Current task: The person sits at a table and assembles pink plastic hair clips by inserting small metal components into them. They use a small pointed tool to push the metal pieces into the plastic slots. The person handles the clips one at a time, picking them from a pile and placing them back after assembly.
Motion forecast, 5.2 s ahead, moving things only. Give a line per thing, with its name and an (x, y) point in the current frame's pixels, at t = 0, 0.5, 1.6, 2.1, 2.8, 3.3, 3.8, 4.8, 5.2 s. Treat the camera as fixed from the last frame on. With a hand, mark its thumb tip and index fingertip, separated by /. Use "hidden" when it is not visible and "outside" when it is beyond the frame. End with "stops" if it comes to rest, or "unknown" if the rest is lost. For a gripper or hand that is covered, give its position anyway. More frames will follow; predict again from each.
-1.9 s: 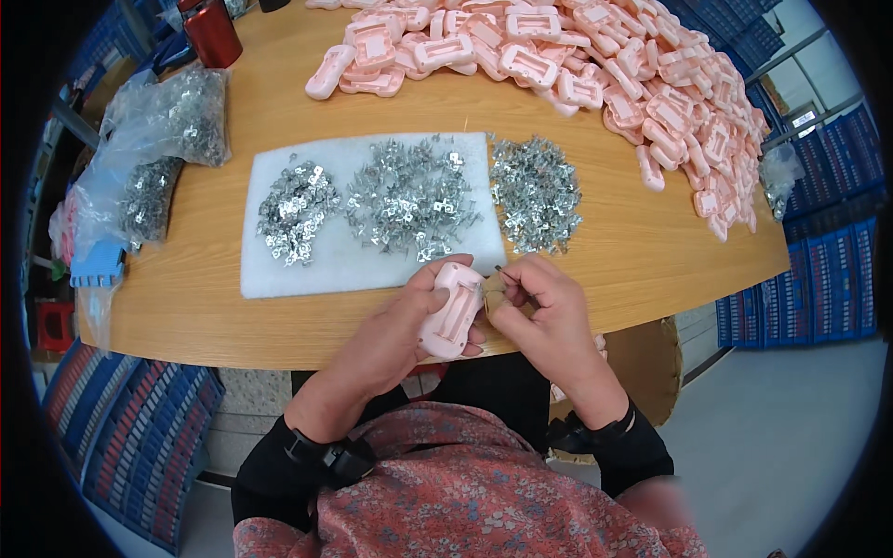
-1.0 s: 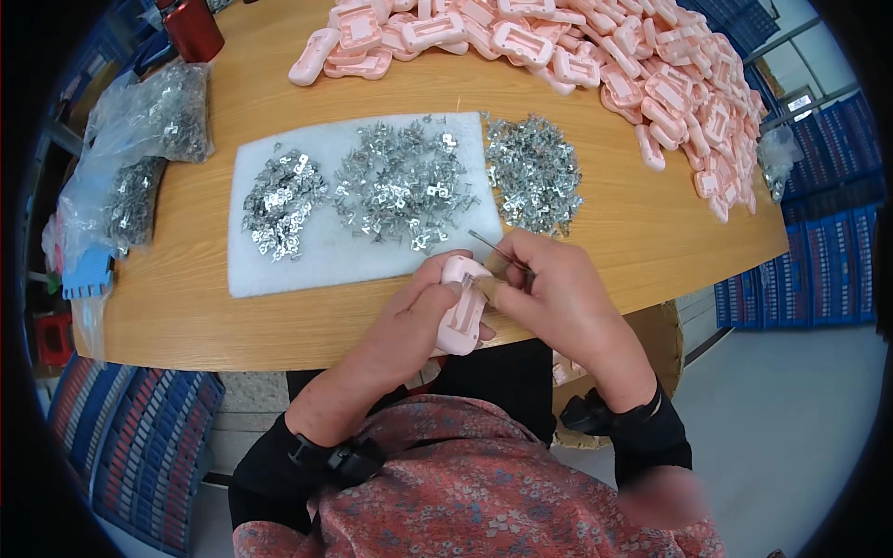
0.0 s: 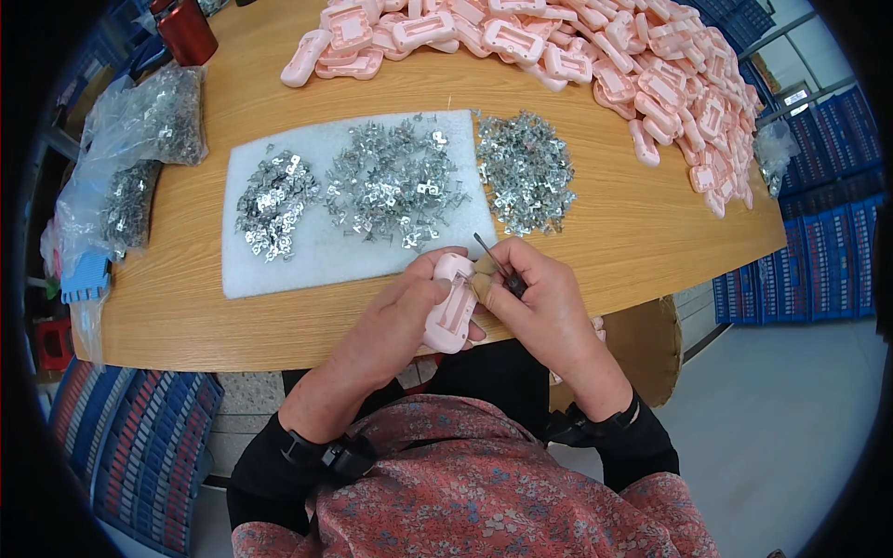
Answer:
pink plastic shell: (451, 303) (449, 300) (407, 297) (454, 339) (368, 328) (340, 341) (312, 293) (304, 313) (302, 307)
small screwdriver: (504, 271) (498, 260) (440, 376) (524, 329) (484, 239) (338, 211) (384, 246) (346, 247) (369, 214)
left hand: (435, 287)/(463, 257) (437, 285)/(466, 253) (406, 268)/(425, 247) (426, 327)/(431, 260) (351, 281)/(403, 279) (330, 312)/(369, 290) (329, 276)/(324, 235) (298, 284)/(317, 252) (272, 267)/(318, 247)
right hand: (482, 286)/(487, 272) (481, 280)/(473, 262) (441, 347)/(436, 308) (483, 351)/(481, 310) (458, 248)/(455, 225) (348, 223)/(347, 204) (364, 268)/(350, 236) (367, 240)/(346, 230) (337, 258)/(336, 241)

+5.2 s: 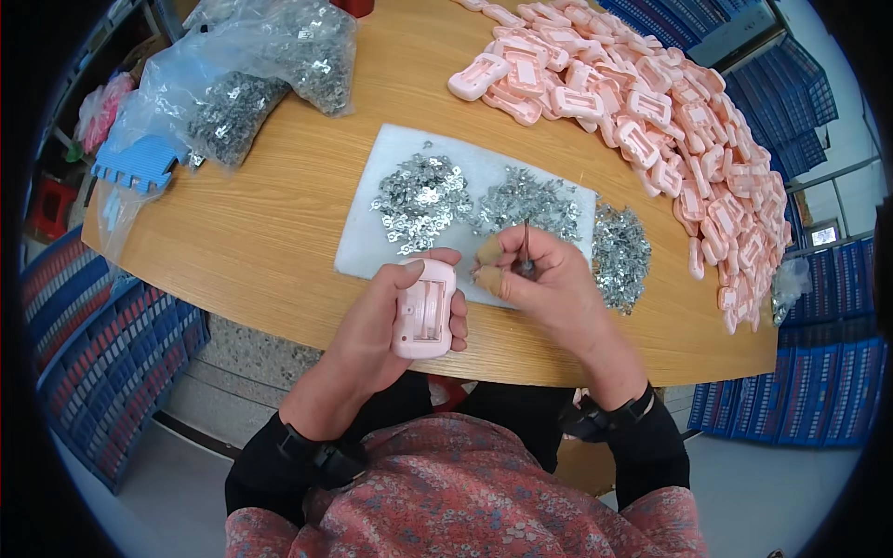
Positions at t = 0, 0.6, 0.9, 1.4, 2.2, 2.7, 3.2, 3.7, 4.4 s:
pink plastic shell: (424, 308) (447, 319) (454, 331) (460, 337) stops
small screwdriver: (526, 254) (531, 315) (527, 311) (521, 315) (511, 298) (513, 310) (515, 322) (534, 321) hidden
left hand: (412, 260)/(456, 259) (466, 294)/(478, 275) (435, 264)/(491, 294) (449, 273)/(495, 312) (453, 282)/(493, 317) (456, 279)/(498, 304) (456, 278)/(500, 313) (458, 280)/(497, 298) (458, 281)/(498, 293)
right hand: (482, 278)/(483, 262) (496, 323)/(495, 299) (489, 320)/(488, 293) (492, 320)/(491, 294) (493, 325)/(494, 298) (483, 332)/(486, 305) (490, 330)/(494, 304) (503, 328)/(503, 299) (494, 331)/(502, 306)

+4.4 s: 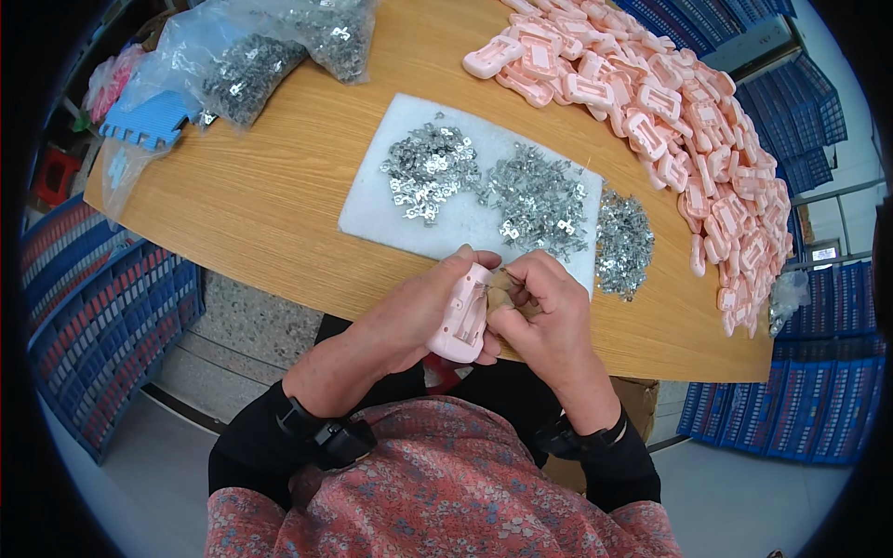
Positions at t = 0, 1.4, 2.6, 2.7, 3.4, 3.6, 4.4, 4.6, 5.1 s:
pink plastic shell: (463, 312) (465, 317) (469, 313) (470, 314) (466, 291) (467, 289) (464, 307) (467, 313) (474, 315)
small screwdriver: hidden (505, 281) (503, 298) (501, 298) (510, 343) (517, 340) (557, 287) (532, 297) (518, 291)
small metal contact: hidden hidden hidden hidden hidden (508, 283) (509, 282) (489, 286) (490, 287)
left hand: (461, 250)/(500, 267) (470, 261)/(502, 270) (469, 253)/(499, 265) (470, 253)/(499, 264) (498, 293)/(500, 252) (500, 290)/(500, 246) (468, 236)/(512, 266) (459, 244)/(510, 277) (467, 253)/(509, 276)
right hand: (495, 303)/(505, 278) (491, 305)/(504, 290) (500, 317)/(504, 293) (497, 318)/(501, 295) (518, 323)/(523, 297) (518, 324)/(523, 298) (526, 296)/(524, 279) (504, 305)/(506, 280) (509, 304)/(513, 277)

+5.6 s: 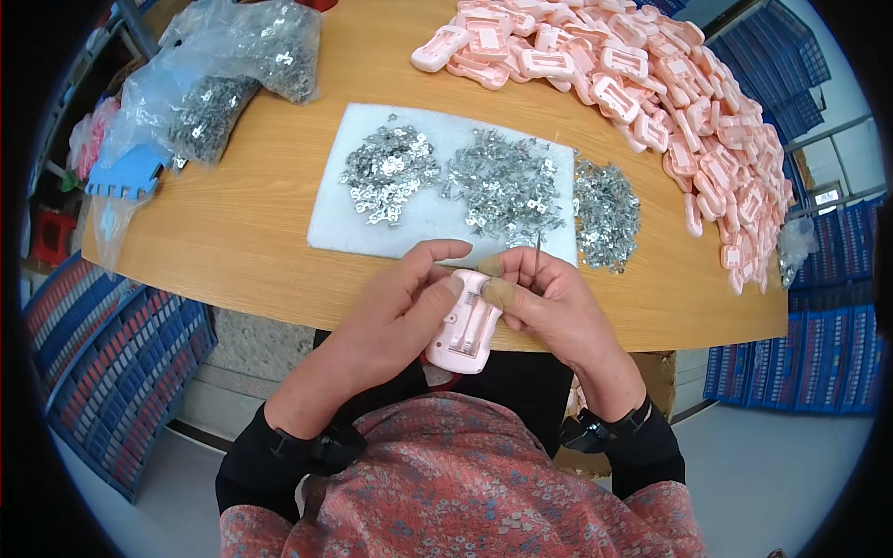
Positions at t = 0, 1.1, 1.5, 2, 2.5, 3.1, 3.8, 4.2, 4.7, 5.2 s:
pink plastic shell: (465, 321) (404, 330) (377, 317) (430, 301) (442, 309) (444, 311) (479, 325) (481, 324) (485, 325) (488, 328)
small screwdriver: (537, 268) (510, 251) (389, 226) (493, 276) (493, 291) (579, 286) (595, 290) (603, 281) stops
small metal contact: hidden hidden hidden (437, 270) (447, 280) (447, 283) (485, 300) (487, 299) (492, 299) (496, 304)
left hand: (452, 283)/(468, 256) (412, 297)/(445, 287) (355, 282)/(382, 260) (413, 292)/(422, 252) (437, 298)/(443, 266) (434, 297)/(441, 266) (474, 312)/(476, 284) (475, 313)/(474, 283) (480, 314)/(480, 283) (484, 317)/(484, 288)
right hand: (485, 288)/(479, 278) (486, 273)/(477, 249) (409, 232)/(415, 223) (464, 282)/(459, 264) (488, 295)/(485, 269) (580, 299)/(587, 286) (550, 321)/(549, 304) (597, 289)/(602, 280) (525, 324)/(522, 304) (521, 319)/(525, 297)

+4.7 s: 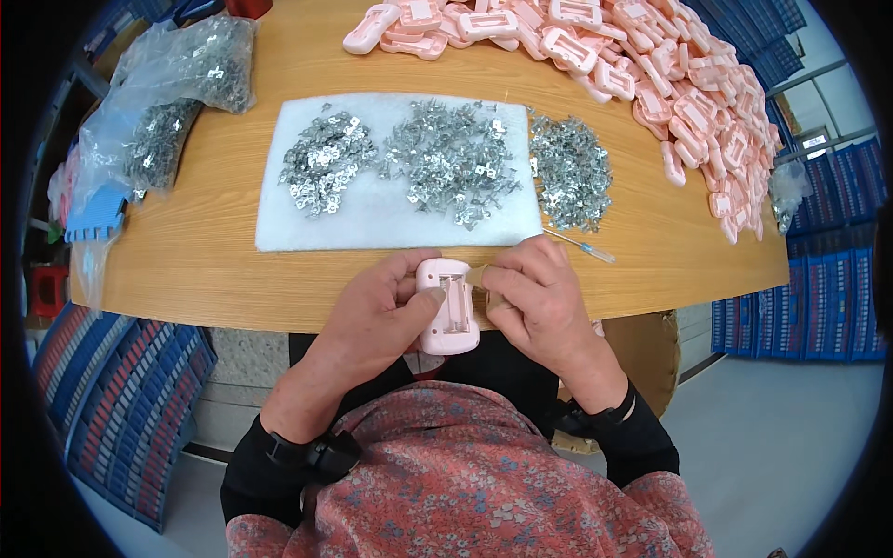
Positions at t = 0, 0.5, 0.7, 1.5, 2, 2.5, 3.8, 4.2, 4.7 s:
pink plastic shell: (448, 306) (451, 308) (452, 309) (449, 322) (394, 314) (384, 324) (441, 348) (451, 345) (489, 331)
left hand: (438, 294)/(440, 262) (444, 297)/(444, 266) (444, 297)/(447, 267) (437, 307)/(449, 260) (413, 281)/(438, 246) (404, 286)/(461, 273) (458, 306)/(502, 347) (462, 301)/(506, 340) (495, 332)/(495, 305)
right hand: (491, 300)/(482, 279) (486, 295)/(485, 271) (483, 296)/(485, 275) (472, 296)/(463, 275) (464, 296)/(458, 263) (439, 297)/(426, 282) (501, 332)/(486, 318) (502, 337)/(484, 313) (534, 322)/(538, 296)

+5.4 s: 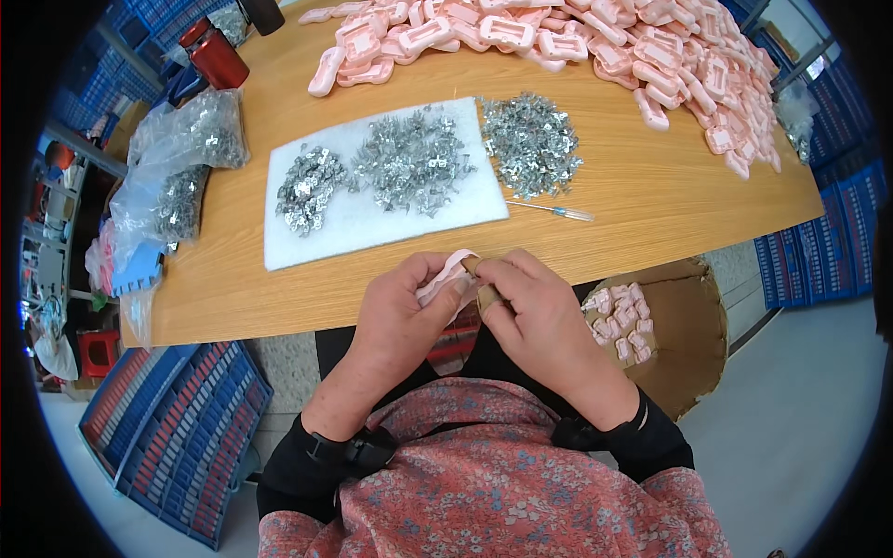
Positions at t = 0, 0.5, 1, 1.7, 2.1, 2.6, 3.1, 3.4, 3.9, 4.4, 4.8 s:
pink plastic shell: (449, 285) (459, 291) (467, 299) (624, 317) hidden hidden hidden hidden hidden hidden hidden
pink plastic shell: (325, 71) (325, 71) (325, 71) (325, 71) (327, 69) (378, 81) (434, 294) (414, 281) (406, 273) (405, 274) (399, 269)
small screwdriver: (553, 209) (553, 209) (553, 209) (553, 209) (553, 209) (553, 209) (553, 209) (553, 209) (557, 218) (595, 170) (596, 170)
left hand: (459, 287)/(458, 269) (461, 285)/(465, 270) (461, 287)/(478, 280) (469, 211)/(475, 208) (328, 84)/(308, 54) (359, 111)/(351, 34) (448, 305)/(449, 263) (418, 274)/(443, 261) (376, 234)/(431, 242) (378, 235)/(429, 240) (401, 249)/(428, 233)
right hand: (488, 301)/(475, 267) (506, 286)/(504, 265) (512, 295)/(502, 259) (649, 315)/(643, 305) (667, 298)/(668, 284) (588, 243)/(588, 221) (457, 293)/(444, 266) (538, 224)/(537, 203) (569, 230)/(571, 218) (598, 184)/(605, 177) (582, 211)/(587, 200)

